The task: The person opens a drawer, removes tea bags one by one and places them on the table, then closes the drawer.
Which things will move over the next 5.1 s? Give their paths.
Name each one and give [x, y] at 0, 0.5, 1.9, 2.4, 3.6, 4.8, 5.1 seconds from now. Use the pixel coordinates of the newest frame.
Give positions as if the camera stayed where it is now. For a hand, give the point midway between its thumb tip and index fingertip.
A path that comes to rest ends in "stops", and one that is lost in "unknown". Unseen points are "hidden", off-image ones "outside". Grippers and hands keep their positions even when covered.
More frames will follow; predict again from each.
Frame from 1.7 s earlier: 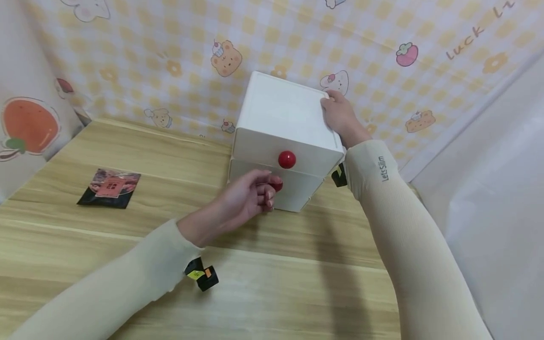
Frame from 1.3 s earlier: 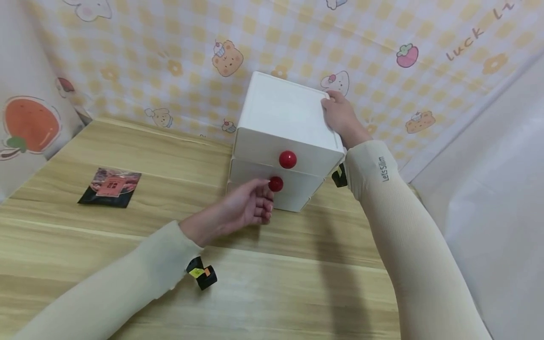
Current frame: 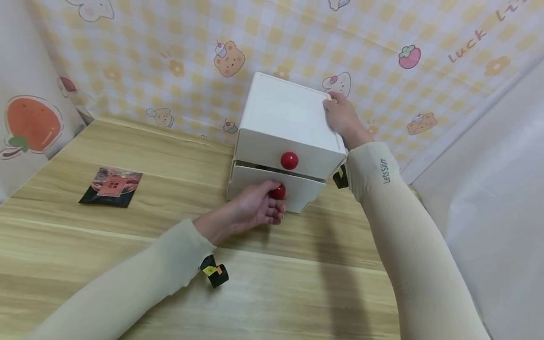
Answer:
white drawer with red knob: [278, 186] [275, 192] [272, 220] [270, 224] [268, 232] stops
beige and black tea bag: hidden [275, 179] [272, 218] [271, 223] [273, 233] [284, 229] [288, 224]
left hand: [280, 191] [279, 207] [278, 263] [276, 268] [275, 240] [280, 232] [277, 223]

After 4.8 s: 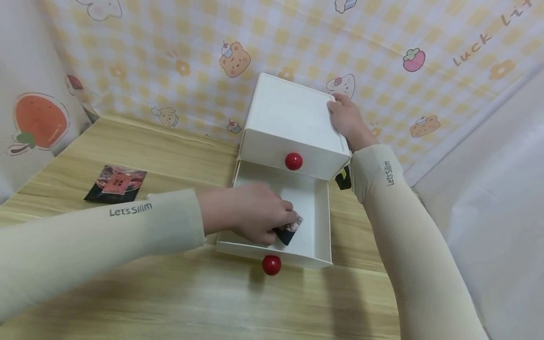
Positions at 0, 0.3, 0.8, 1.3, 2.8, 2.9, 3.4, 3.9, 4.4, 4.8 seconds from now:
beige and black tea bag: [287, 229] [291, 224] [288, 205] [247, 184] [181, 187] [180, 189] [169, 192] [158, 189] [153, 189] [149, 188]
red and black tea bag: [116, 184] [116, 184] [116, 184] [116, 184] [116, 184] [116, 184] [116, 184] [103, 181] [97, 181] [97, 184]
left hand: [283, 231] [280, 223] [278, 208] [243, 187] [178, 187] [178, 187] [179, 195] [166, 192] [161, 195] [182, 202]

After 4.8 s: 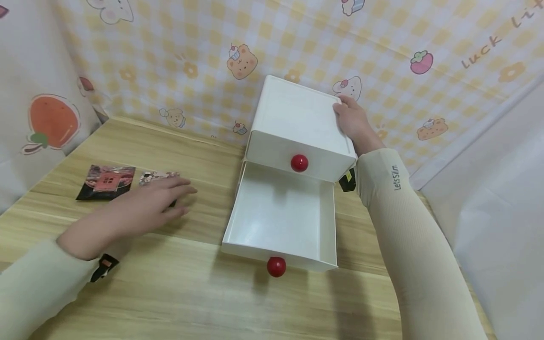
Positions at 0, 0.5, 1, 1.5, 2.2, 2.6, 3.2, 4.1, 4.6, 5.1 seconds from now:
white drawer with red knob: [280, 224] [280, 224] [280, 224] [280, 224] [281, 222] [281, 222] [283, 217] [285, 202] [285, 194] [286, 188]
left hand: [189, 202] [201, 250] [227, 285] [257, 291] [280, 279] [285, 272] [286, 259] [290, 225] [287, 208] [289, 195]

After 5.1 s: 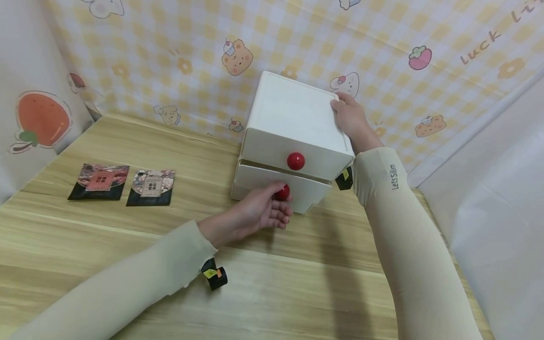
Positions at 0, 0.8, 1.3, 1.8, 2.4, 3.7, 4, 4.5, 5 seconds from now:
white drawer with red knob: hidden [294, 206] [294, 206] [294, 206] [275, 200] [275, 200] [275, 199] [277, 204] [276, 209]
left hand: [285, 194] [286, 187] [275, 196] [268, 210] [274, 205] [274, 205] [274, 205] [277, 216] [277, 226]

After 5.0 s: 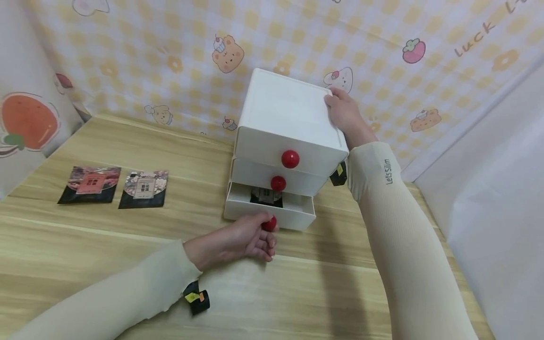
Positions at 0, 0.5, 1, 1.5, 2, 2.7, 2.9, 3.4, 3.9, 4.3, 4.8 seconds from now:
white drawer with red knob: [270, 209] [269, 216] [269, 226] [269, 232] [266, 235] stops
grey and black tea bag: [266, 197] [265, 203] [264, 222] [263, 232] [262, 235] stops
left hand: [272, 226] [270, 238] [272, 259] [271, 273] [268, 282] [269, 311] [269, 295] [272, 216] [287, 213] [282, 219] [269, 229]

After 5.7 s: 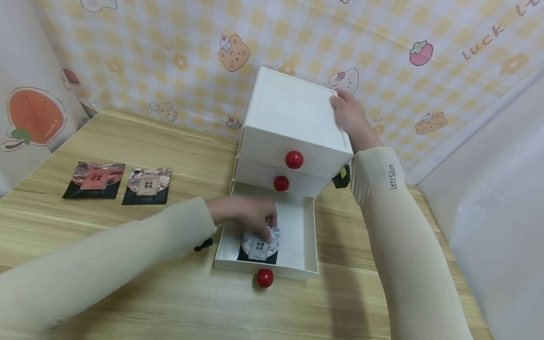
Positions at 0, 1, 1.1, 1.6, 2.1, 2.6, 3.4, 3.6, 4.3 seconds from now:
grey and black tea bag: [259, 244] [245, 230] [242, 224] [211, 206] [197, 187] [196, 188] [190, 186] [190, 186] [203, 186]
left hand: [268, 239] [248, 225] [244, 217] [211, 199] [197, 182] [203, 176] [196, 175] [196, 175] [198, 195]

